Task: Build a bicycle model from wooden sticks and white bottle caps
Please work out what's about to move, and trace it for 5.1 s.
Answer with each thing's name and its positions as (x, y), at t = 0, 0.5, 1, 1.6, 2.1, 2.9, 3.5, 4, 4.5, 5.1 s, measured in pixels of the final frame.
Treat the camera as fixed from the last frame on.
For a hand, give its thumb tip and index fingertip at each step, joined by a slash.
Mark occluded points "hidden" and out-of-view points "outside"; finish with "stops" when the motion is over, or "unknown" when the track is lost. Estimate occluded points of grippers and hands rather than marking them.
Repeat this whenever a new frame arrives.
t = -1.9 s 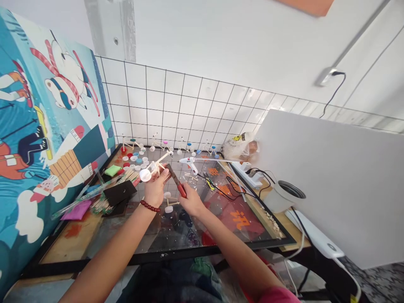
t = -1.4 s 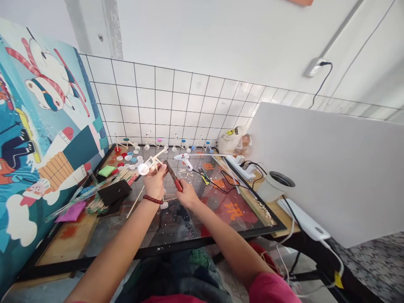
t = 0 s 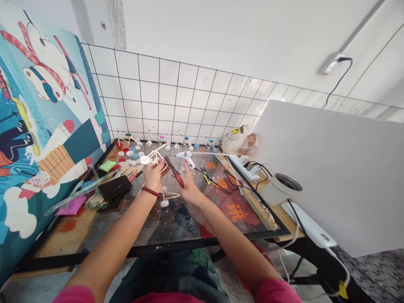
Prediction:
wooden stick bicycle frame with white cap wheel: (154, 155) (150, 158) (152, 162) (151, 160) (159, 163) (166, 166) (168, 169) (164, 167) (169, 166) (166, 169)
red-handled pliers: (175, 173) (191, 177) (191, 194) (208, 187) (216, 193) stops
left hand: (168, 159)/(162, 162) (162, 160)/(159, 162) (164, 165)/(160, 168) (162, 164)/(159, 167) (170, 170)/(167, 171) (177, 178)/(173, 175) (180, 181)/(175, 177) (175, 176)/(172, 174) (167, 180)/(166, 177) (168, 176)/(166, 163)
right hand: (181, 192)/(171, 178) (199, 192)/(191, 185) (193, 203)/(197, 199) (208, 193)/(212, 192) (184, 179)/(180, 174) (176, 175)/(177, 181) (178, 175)/(181, 183) (173, 180)/(173, 181) (179, 169)/(180, 171) (176, 176)/(176, 176)

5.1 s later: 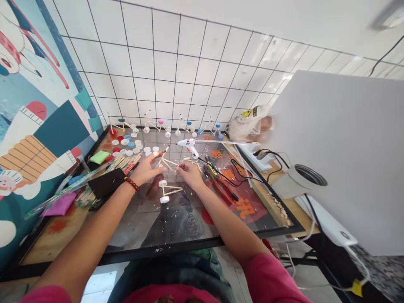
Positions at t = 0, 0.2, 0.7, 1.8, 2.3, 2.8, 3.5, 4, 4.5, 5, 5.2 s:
wooden stick bicycle frame with white cap wheel: (164, 161) (165, 163) (164, 168) (163, 161) (163, 162) (164, 163) (165, 154) (155, 156) (157, 160) stops
left hand: (167, 169)/(165, 154) (166, 171)/(165, 156) (167, 170)/(166, 167) (159, 171)/(160, 157) (164, 172)/(162, 161) (157, 165)/(159, 164) (170, 174)/(167, 157) (160, 163)/(156, 161) (155, 163)/(156, 160) (161, 168)/(160, 158) (163, 167)/(161, 165)
right hand: (176, 168)/(177, 168) (176, 172)/(176, 169) (174, 173)/(173, 173) (169, 174)/(167, 175) (166, 171)/(161, 171) (169, 167)/(172, 152) (163, 162)/(169, 157) (167, 163)/(166, 157) (169, 164)/(166, 165) (170, 167)/(167, 167) (168, 169)/(166, 166)

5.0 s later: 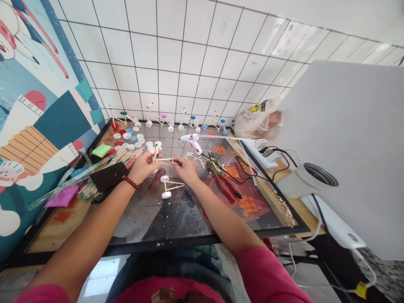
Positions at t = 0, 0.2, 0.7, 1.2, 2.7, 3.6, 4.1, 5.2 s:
white hot glue gun: (193, 140) (193, 140) (193, 140) (193, 140) (192, 138) (186, 154) stops
left hand: (163, 163)/(162, 153) (165, 162)/(163, 160) (165, 163)/(164, 161) (166, 165)/(165, 163) (161, 161)/(161, 162) stops
right hand: (172, 162)/(169, 162) (170, 164)/(168, 161) (172, 164)/(170, 164) (171, 166)/(169, 165) (188, 144)/(191, 143) (185, 160)/(189, 157) stops

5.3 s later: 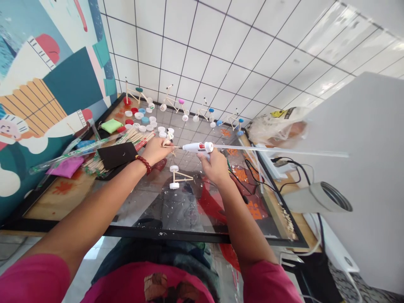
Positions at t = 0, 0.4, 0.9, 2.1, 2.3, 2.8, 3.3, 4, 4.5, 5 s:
white hot glue gun: (200, 148) (201, 147) (205, 148) (212, 132) stops
left hand: (174, 148)/(172, 149) (174, 148)/(172, 149) (174, 148)/(172, 149) (178, 150)/(175, 150) (181, 153)/(177, 152) (182, 154)/(178, 154) (183, 156)/(179, 155) (176, 150)/(173, 149) stops
right hand: (199, 154)/(205, 151) (200, 153)/(205, 150) (204, 152)/(209, 149) (196, 152)/(195, 148) (183, 157)/(182, 154) (183, 158)/(181, 159) (183, 158)/(181, 160) (218, 184)/(220, 157) (245, 162)/(228, 184) (237, 159)/(217, 169)

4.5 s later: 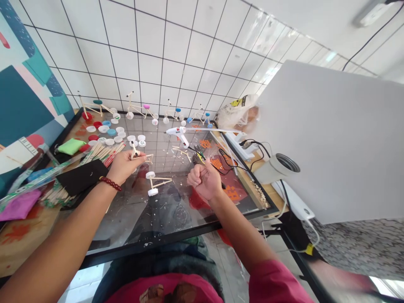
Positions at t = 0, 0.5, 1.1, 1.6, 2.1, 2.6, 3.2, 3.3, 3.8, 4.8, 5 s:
wooden stick bicycle frame with white cap wheel: (138, 154) (138, 154) (138, 154) (138, 154) (139, 154) (139, 154) (138, 154) (137, 155) (142, 157) (145, 159) (145, 159)
left hand: (147, 158)/(146, 157) (148, 158)/(145, 157) (148, 159)/(144, 158) (148, 158)/(145, 158) (148, 159)/(145, 159) (148, 159)/(145, 159) (150, 159)/(147, 157) (151, 158)/(148, 157) (154, 161)/(151, 160) (157, 163)/(152, 163) (156, 164)/(151, 163)
right hand: (209, 155)/(200, 178) (202, 154)/(186, 167) (202, 152)/(200, 174) (190, 156)/(194, 172) (191, 156)/(197, 175) (199, 153)/(199, 173) (167, 167)/(168, 162) (162, 164)/(163, 160) (158, 163)/(158, 162) (157, 164)/(157, 165) (157, 164)/(157, 166)

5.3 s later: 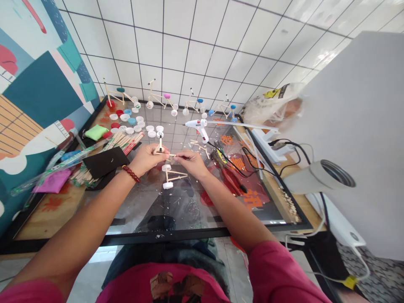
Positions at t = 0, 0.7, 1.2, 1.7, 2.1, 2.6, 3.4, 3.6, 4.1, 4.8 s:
left hand: (172, 156)/(169, 154) (173, 157)/(168, 156) (172, 157)/(168, 157) (173, 157)/(169, 156) (173, 157)/(169, 155) (171, 157)/(169, 156) (173, 156)/(169, 154) (173, 155)/(169, 149) (168, 158)/(164, 138) (163, 154)/(161, 141)

